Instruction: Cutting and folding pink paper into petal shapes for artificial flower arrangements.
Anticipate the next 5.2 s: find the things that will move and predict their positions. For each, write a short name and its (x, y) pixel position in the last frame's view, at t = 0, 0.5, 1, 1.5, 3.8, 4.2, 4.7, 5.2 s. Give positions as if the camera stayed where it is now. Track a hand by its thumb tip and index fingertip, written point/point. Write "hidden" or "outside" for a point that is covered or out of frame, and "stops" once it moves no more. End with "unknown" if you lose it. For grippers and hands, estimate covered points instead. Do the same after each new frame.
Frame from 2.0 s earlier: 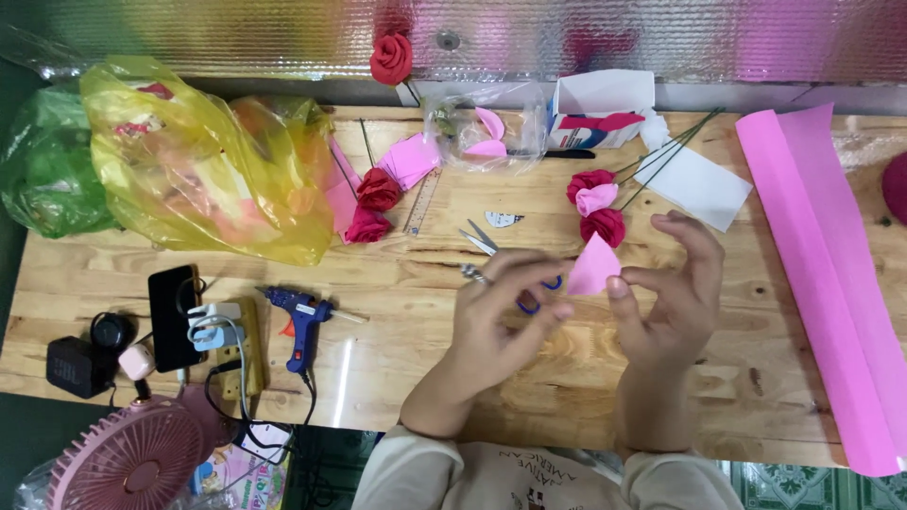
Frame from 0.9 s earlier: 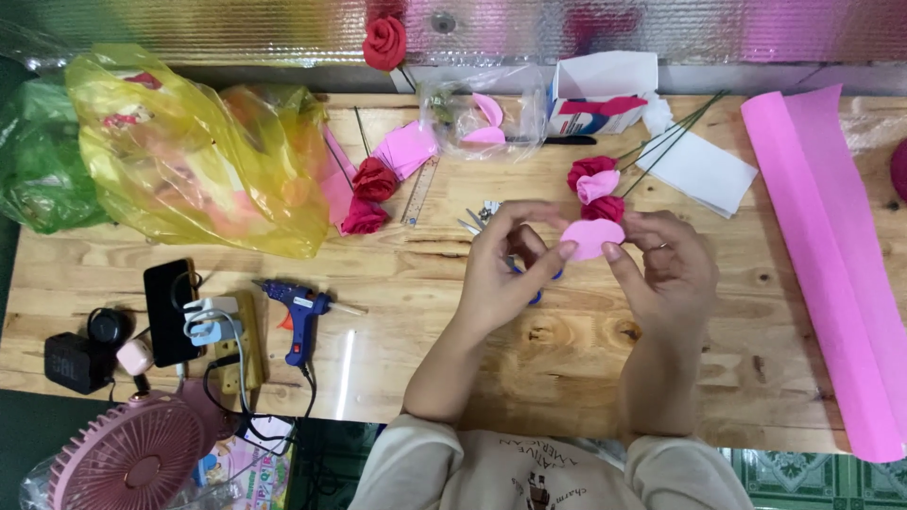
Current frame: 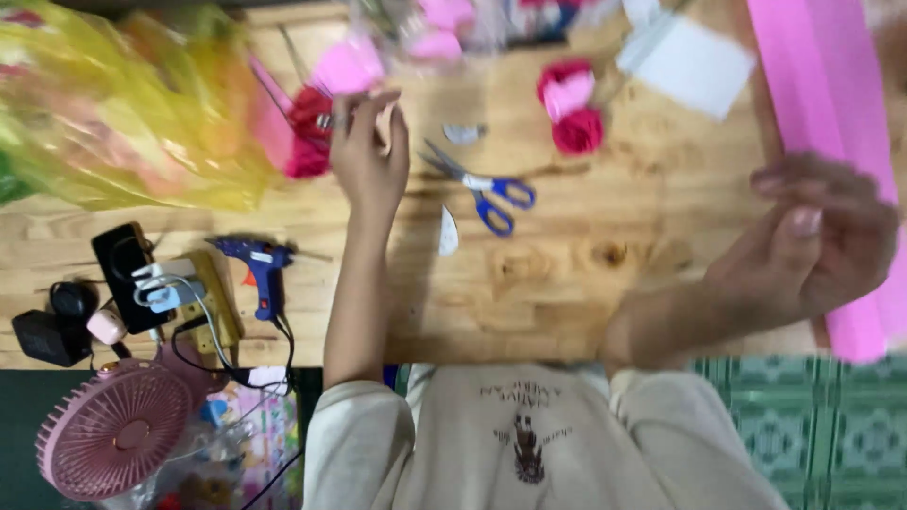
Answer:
white half-petal template: (448, 231) (448, 231) (448, 231) (448, 231) (448, 231) (445, 231) (426, 186) (422, 175)
left hand: (390, 107)/(394, 94) (383, 279)/(388, 273) (408, 282)/(409, 280) (410, 280)/(411, 277) (409, 285)/(406, 276) (476, 295)/(463, 248) (451, 218)/(436, 173) (391, 80)/(366, 94)
right hand: (813, 201)/(807, 197) (582, 256)/(566, 224) (571, 274)/(548, 267) (588, 282)/(561, 270) outside (523, 263)/(513, 258) (490, 199)/(486, 166) (494, 197)/(482, 171)

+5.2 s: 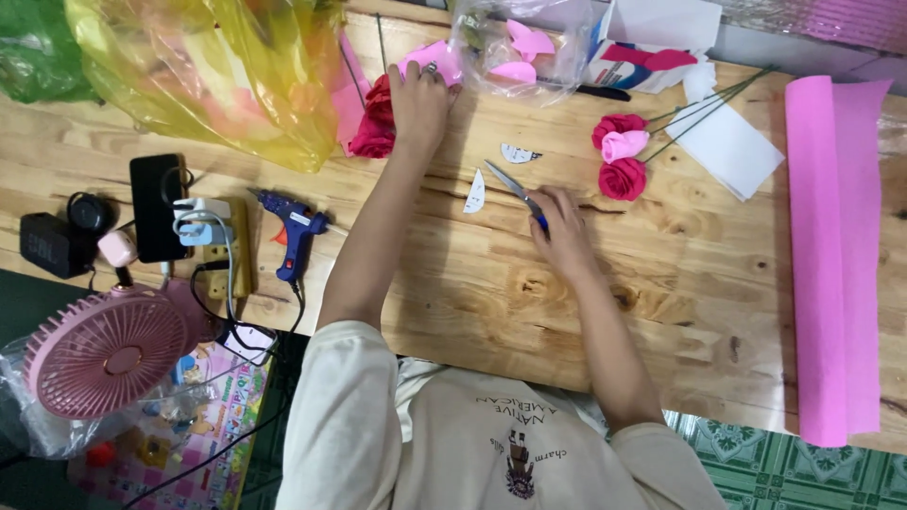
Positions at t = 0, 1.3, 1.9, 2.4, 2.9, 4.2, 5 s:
blue-handled scissors: (527, 200) (547, 198) (547, 198) (547, 198) (545, 196) (579, 200) (579, 200)
small pink paper sheet: (429, 61) (520, 201) (522, 206) (520, 204) (492, 177) (525, 217) (524, 217)
left hand: (461, 90)/(433, 96) (525, 207)/(523, 202) (519, 208)/(515, 194) (517, 204)/(514, 189) (488, 178)/(480, 167) (520, 219)/(520, 200) (519, 216)/(519, 199)
right hand: (531, 219)/(527, 192) (524, 212)/(534, 197) (530, 215)/(538, 206) (528, 213)/(532, 204) (537, 210)/(539, 193) (531, 212)/(529, 218) (530, 208)/(530, 216)

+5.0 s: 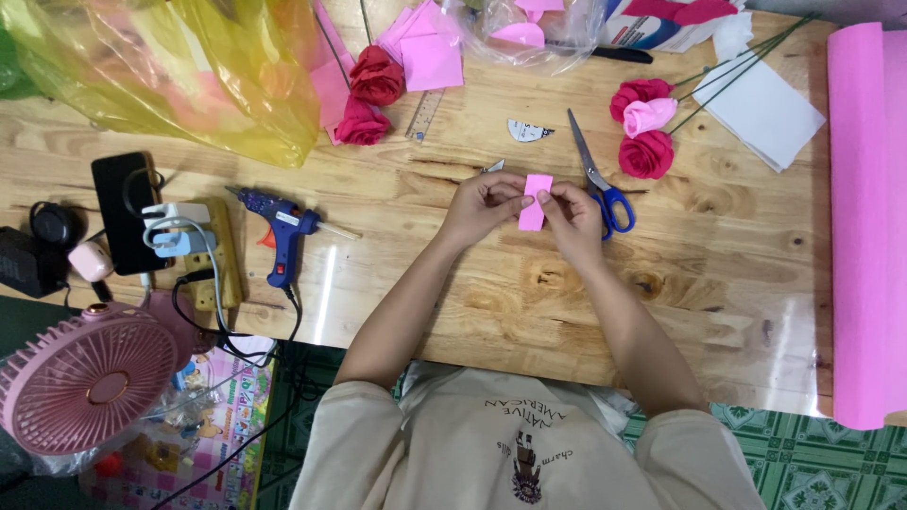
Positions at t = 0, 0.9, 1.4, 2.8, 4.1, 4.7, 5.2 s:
small pink paper sheet: (534, 203) (536, 206) (537, 207) (524, 206) (556, 198) (578, 178) (551, 187)
left hand: (529, 202)/(528, 183) (531, 203)/(532, 185) (538, 211)/(533, 168) (538, 219)/(535, 177) (537, 217)/(532, 188) (518, 194)/(508, 166) (493, 188)/(476, 173)
right hand: (541, 192)/(541, 201) (552, 187)/(548, 203) (558, 191)/(549, 207) (542, 198)/(547, 209) (589, 193)/(582, 204) (583, 189)/(573, 194) (556, 192)/(552, 201)

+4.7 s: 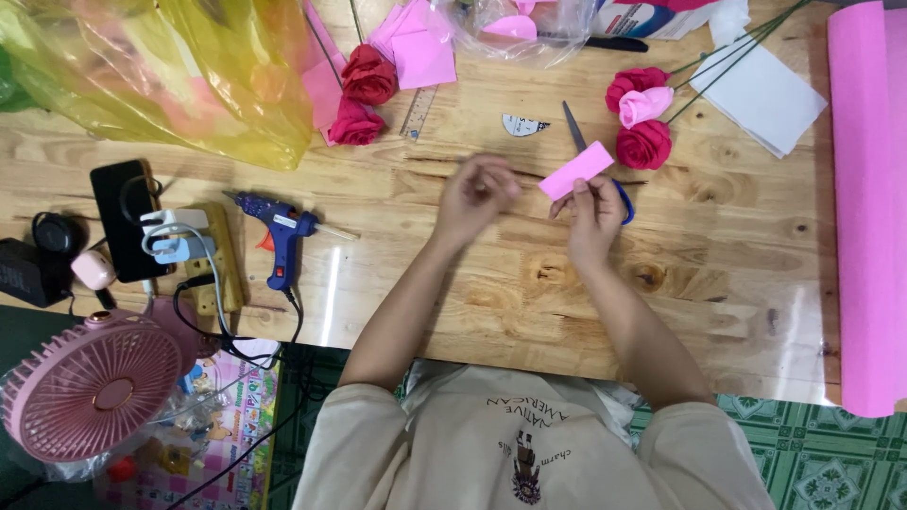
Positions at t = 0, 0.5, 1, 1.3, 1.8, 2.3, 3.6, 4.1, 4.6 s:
white half-petal template: (481, 172) (484, 171) (493, 170) (489, 161) (500, 189) (522, 202) (515, 193) stops
small pink paper sheet: (575, 170) (548, 180) (546, 184) (544, 181) (533, 184) (526, 181) (509, 196) stops
left hand: (514, 189)/(503, 161) (489, 183)/(472, 169) (490, 172)/(486, 157) (477, 166)/(465, 157) (499, 194)/(490, 177) (518, 204)/(517, 180) (514, 178)/(507, 177) (512, 177)/(505, 177) (512, 181)/(507, 161)
right hand: (580, 181)/(570, 186) (553, 185)/(549, 194) (550, 187)/(547, 195) (544, 188)/(543, 193) (536, 193)/(539, 188) (530, 196)/(533, 192) (522, 202)/(518, 199) (524, 211)/(523, 201) (528, 204)/(525, 193)

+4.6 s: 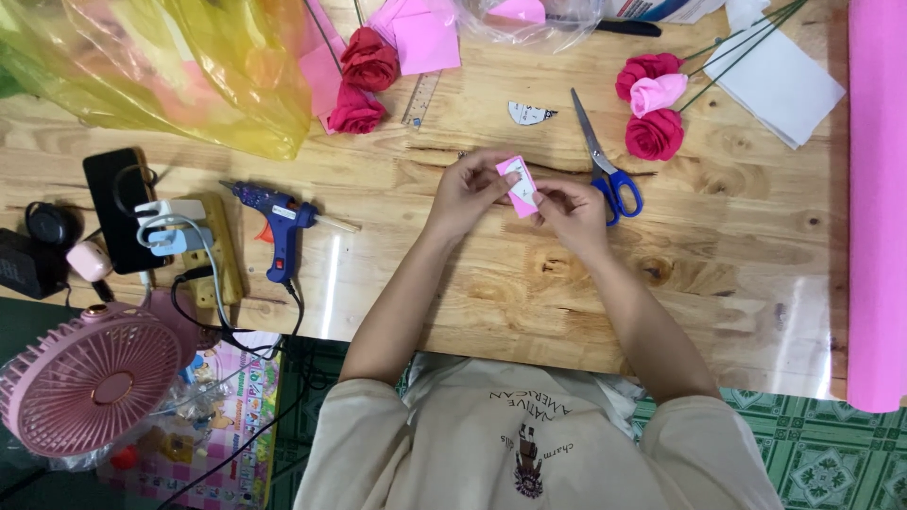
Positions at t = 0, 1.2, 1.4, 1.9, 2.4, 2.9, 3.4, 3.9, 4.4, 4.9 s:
white half-petal template: (520, 184) (539, 180) stops
small pink paper sheet: (517, 188) (539, 187) stops
left hand: (518, 173)/(513, 152) (528, 178)/(529, 166) stops
right hand: (533, 195)/(530, 184) (551, 181)/(546, 174) (554, 175)/(546, 172) stops

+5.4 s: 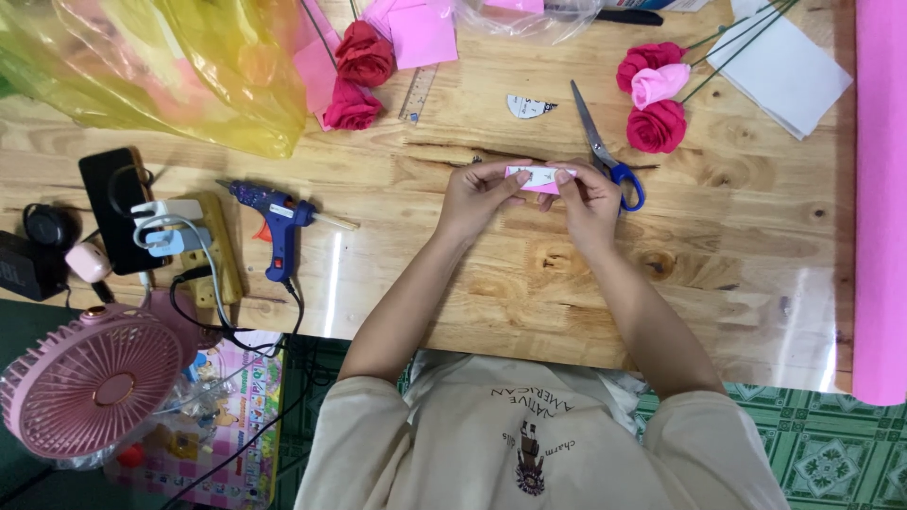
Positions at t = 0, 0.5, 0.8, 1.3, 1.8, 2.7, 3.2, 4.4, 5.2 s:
white half-petal template: (537, 176) (538, 176) (538, 176) (538, 178) (537, 178) (515, 188) (514, 219) (526, 218) (538, 181)
small pink paper sheet: (539, 183) (539, 183) (540, 183) (539, 185) (538, 185) (515, 195) (515, 226) (518, 218) (544, 174)
left hand: (529, 177)/(527, 161) (526, 171)/(527, 158) (525, 170)/(525, 158) (524, 171)/(526, 161) (522, 170)/(524, 161) (504, 176)/(507, 170) (513, 205)/(515, 200) (522, 225)/(517, 218) (540, 200)/(540, 196)
right hand: (559, 170)/(547, 170) (560, 170)/(549, 167) (560, 170)/(549, 168) (557, 172)/(546, 169) (557, 172)/(546, 171) (531, 195)/(530, 188) (527, 214)/(524, 207) (534, 202)/(536, 199) (561, 178)/(563, 183)

